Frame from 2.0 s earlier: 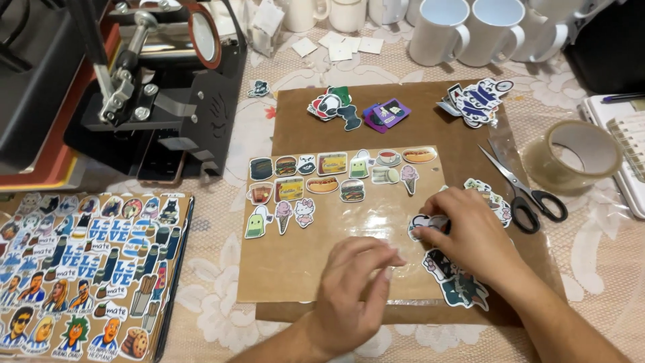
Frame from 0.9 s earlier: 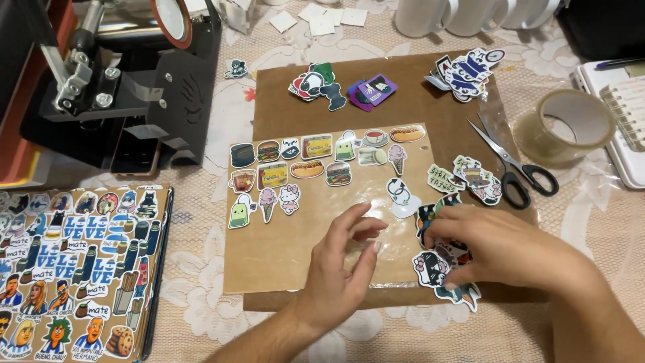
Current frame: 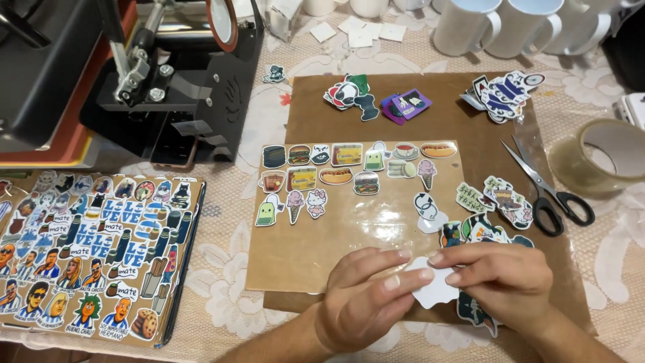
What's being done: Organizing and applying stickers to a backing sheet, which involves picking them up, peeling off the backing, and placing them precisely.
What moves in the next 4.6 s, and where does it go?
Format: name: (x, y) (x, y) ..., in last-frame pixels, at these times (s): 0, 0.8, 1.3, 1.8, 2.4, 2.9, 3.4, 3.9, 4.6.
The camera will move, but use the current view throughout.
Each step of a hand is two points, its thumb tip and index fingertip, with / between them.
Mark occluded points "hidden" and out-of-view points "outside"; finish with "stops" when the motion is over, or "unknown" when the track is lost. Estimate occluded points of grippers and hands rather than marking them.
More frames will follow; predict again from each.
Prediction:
black Hello Kitty sticker with sunglasses: (433, 283) (460, 289) (454, 290) (442, 301) (443, 229) (336, 198) (330, 195) (330, 198) (337, 197)
left hand: (413, 280)/(423, 277) (427, 325)/(410, 310) (412, 310)/(406, 304) (417, 308)/(413, 297) (324, 233)/(289, 186) (340, 246)/(323, 195) (351, 251)/(326, 198) (324, 229)/(326, 199) (344, 228)/(355, 224)
right hand: (446, 282)/(454, 285) (442, 303)/(455, 307) (457, 306)/(450, 299) (457, 320)/(447, 305) (472, 233)/(479, 233) (352, 187)/(357, 170) (350, 189)/(357, 172) (349, 187)/(354, 183) (575, 232)/(569, 211)

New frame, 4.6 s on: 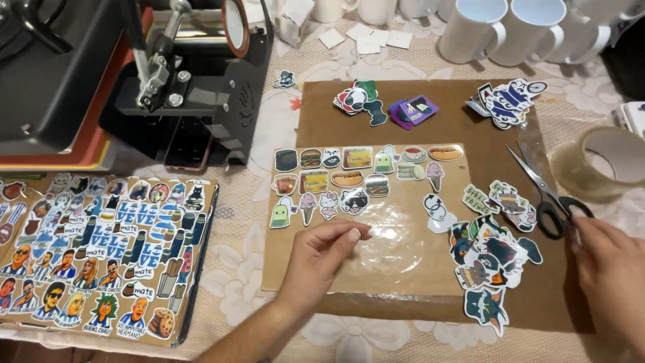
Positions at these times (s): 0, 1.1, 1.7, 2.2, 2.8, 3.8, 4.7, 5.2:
white sticker with interlocking arrow rings: (435, 207) (435, 207) (435, 207) (435, 207) (435, 207) (435, 207) (417, 284) (406, 284)
black-handled scissors: (544, 192) (451, 303) (453, 299) (457, 302) (454, 288) (566, 228) stops
short strip of clear tape: (365, 235) (434, 270) (431, 265) (429, 262) (402, 245) hidden hidden hidden
left hand: (358, 234)/(368, 230) (424, 266)/(438, 263) (426, 263)/(438, 260) (423, 263)/(436, 258) (409, 251)/(406, 229) (309, 204)/(280, 174) (386, 279)/(384, 268) (378, 313)/(380, 308)
right hand: (579, 240)/(573, 219) (432, 344)/(458, 326) (433, 332)/(447, 323) (450, 312)/(456, 314) (483, 317)/(470, 287) (479, 232)/(464, 214) (460, 301)/(434, 288) (420, 315)/(419, 303)

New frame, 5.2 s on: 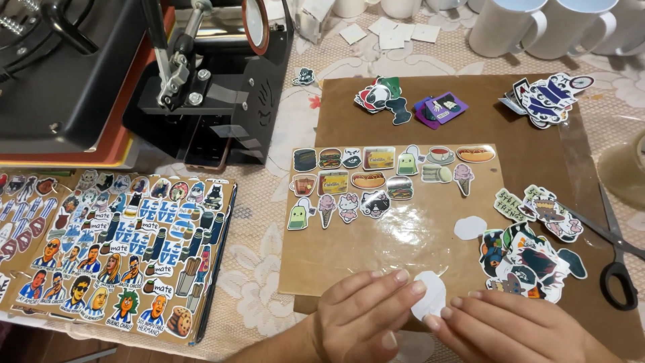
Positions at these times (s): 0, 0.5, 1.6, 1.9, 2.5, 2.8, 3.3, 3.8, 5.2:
white sticker with interlocking arrow rings: (428, 295) (426, 292) (439, 255) (434, 204) (426, 202) (425, 200) (432, 198) (442, 239) (429, 194)
left hand: (400, 329)/(401, 323) (404, 360)/(422, 303) (408, 277)/(349, 248) (401, 260)/(365, 208) (402, 265)/(380, 205) (401, 265)/(380, 204) (400, 257)/(373, 195) (421, 236)/(400, 189) (395, 221)/(419, 172)
right hand: (443, 330)/(443, 318) (445, 323)/(432, 318) (453, 259)/(451, 259) (446, 200)/(445, 187) (430, 195)/(440, 176) (431, 192)/(431, 182) (451, 199)/(449, 206) (459, 249)/(458, 251) (432, 191)/(447, 175)

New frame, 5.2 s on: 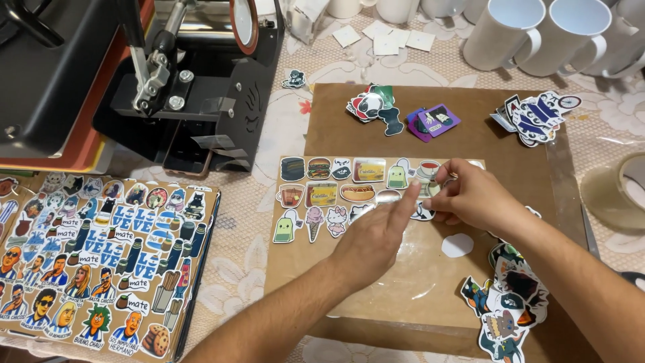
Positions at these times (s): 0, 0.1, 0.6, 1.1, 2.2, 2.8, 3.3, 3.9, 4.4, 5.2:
white sticker with interlocking arrow rings: (458, 245) (458, 245) (458, 245) (458, 245) (429, 310) (419, 297) (417, 301) (414, 296) (431, 308) (415, 271)
left hand: (386, 233)/(414, 187) (413, 233)/(423, 193) (426, 251)/(425, 195) (424, 248)/(426, 188) outside/(406, 307) (416, 308)/(427, 293) (409, 301)/(420, 296) (410, 292)/(422, 289) (426, 310)/(423, 301) (398, 307)/(404, 294)
right hand: (425, 203)/(439, 187) (429, 201)/(438, 187) (427, 196)/(436, 192) (490, 246)/(484, 238) (485, 353)/(454, 302) (428, 282)/(419, 248) (425, 286)/(430, 254) (419, 289)/(419, 253) (468, 356)/(444, 297) (431, 270)/(429, 252)

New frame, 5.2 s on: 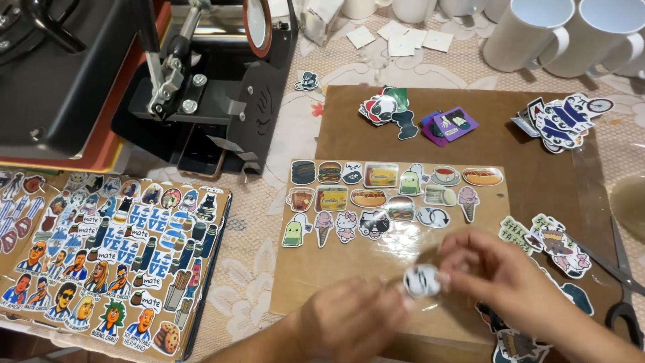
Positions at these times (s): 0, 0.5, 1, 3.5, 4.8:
white sticker with interlocking arrow rings: (423, 280) (404, 236) stops
strip of clear tape: hidden hidden hidden (247, 171) (506, 230)
left hand: (403, 320)/(410, 305) (397, 274)/(399, 243) (399, 277)/(403, 241) (241, 175)/(243, 172) (409, 231)/(383, 224)
right hand: (440, 280)/(439, 260) (419, 232)/(430, 223) (422, 230)/(432, 220) (496, 249)/(502, 215) (543, 241)/(554, 226)

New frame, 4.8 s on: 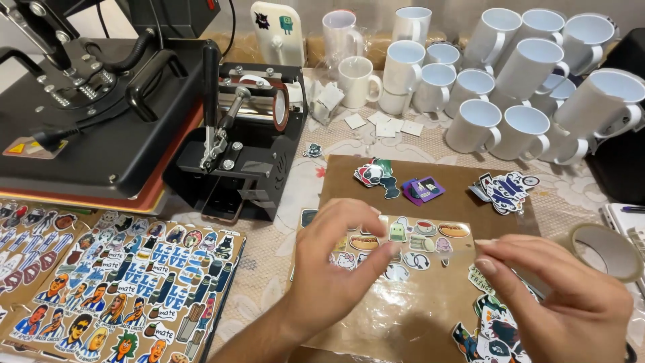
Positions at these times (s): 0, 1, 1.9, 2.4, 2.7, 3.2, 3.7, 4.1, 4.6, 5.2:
black-handled scissors: (588, 325) (588, 325) (588, 325) (588, 325) (588, 325) (588, 325) (588, 325) (588, 325) (588, 325) (572, 319)
strip of clear tape: (459, 252) (452, 298) (451, 286) (447, 287) (441, 281) (440, 277) (445, 285) (449, 292) (447, 282) (450, 286)
left hand: (397, 240)/(381, 236) (436, 309)/(435, 305) (429, 284)/(419, 253) (422, 281)/(429, 276) (420, 278)/(427, 275) (424, 273)/(427, 270) (429, 284)/(429, 275) (433, 309)/(436, 249) (437, 292)/(434, 278) (432, 283)/(435, 276)
right hand: (481, 258)/(486, 248) (484, 306)/(472, 298) (470, 306)/(473, 284) (467, 294)/(490, 241) (458, 296)/(459, 277) (477, 295)/(461, 278) (492, 330)/(460, 296) (480, 316)/(470, 297) (468, 315)/(462, 269) (596, 353)/(588, 320)

